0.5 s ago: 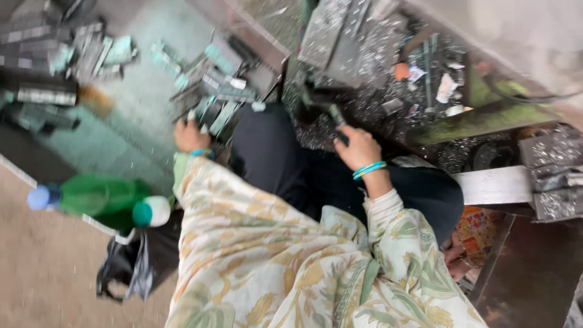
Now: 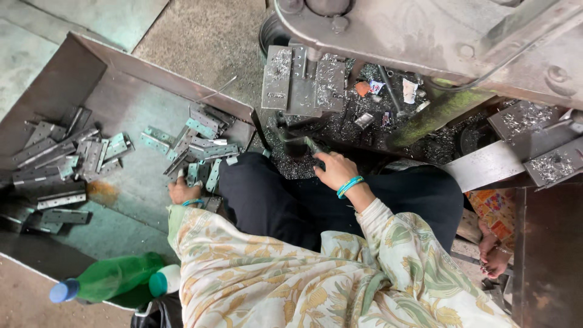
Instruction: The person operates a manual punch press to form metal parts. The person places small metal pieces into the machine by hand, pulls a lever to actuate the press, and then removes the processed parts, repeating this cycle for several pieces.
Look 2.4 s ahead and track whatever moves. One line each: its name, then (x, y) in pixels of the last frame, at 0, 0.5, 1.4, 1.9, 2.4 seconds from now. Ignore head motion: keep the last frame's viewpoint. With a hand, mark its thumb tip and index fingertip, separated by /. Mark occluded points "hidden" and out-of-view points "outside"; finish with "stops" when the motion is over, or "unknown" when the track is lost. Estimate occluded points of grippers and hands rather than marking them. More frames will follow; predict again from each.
small dark hammer: (308, 145) (310, 147) (314, 153) stops
steel butt hinge: hidden (195, 143) (300, 77) (301, 72) (305, 78)
left hand: (198, 181)/(183, 171) (198, 148)/(183, 129) (296, 110)/(295, 105) (299, 107)/(295, 103) (302, 106)/(298, 102)
right hand: (315, 168)/(316, 156) (315, 171)/(316, 158) (316, 176)/(317, 160) (319, 179)/(318, 166) (320, 183)/(318, 170)

